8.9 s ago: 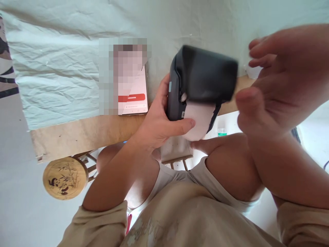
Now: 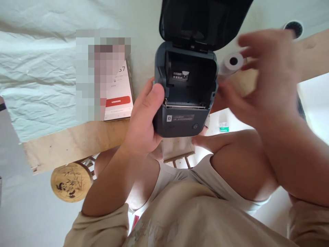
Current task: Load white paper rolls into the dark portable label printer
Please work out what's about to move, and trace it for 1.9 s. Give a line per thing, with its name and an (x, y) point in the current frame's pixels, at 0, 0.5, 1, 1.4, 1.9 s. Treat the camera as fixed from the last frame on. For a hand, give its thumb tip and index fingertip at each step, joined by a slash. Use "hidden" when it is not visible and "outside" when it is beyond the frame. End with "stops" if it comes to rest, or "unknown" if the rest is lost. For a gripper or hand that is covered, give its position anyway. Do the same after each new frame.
dark portable label printer: (186, 91) (183, 93) (182, 100) (181, 95) (185, 96)
thick white paper roll with narrow core: (231, 64) (283, 42) (194, 86) (182, 99) hidden
left hand: (160, 77)/(177, 78) (157, 77)/(175, 80) (164, 83)/(178, 86) (181, 109)/(171, 87) (186, 122)/(173, 76)
right hand: (226, 88)/(238, 40) (284, 47)/(267, 18) (205, 96)/(204, 95) (200, 116)/(192, 95) (207, 106)/(201, 77)

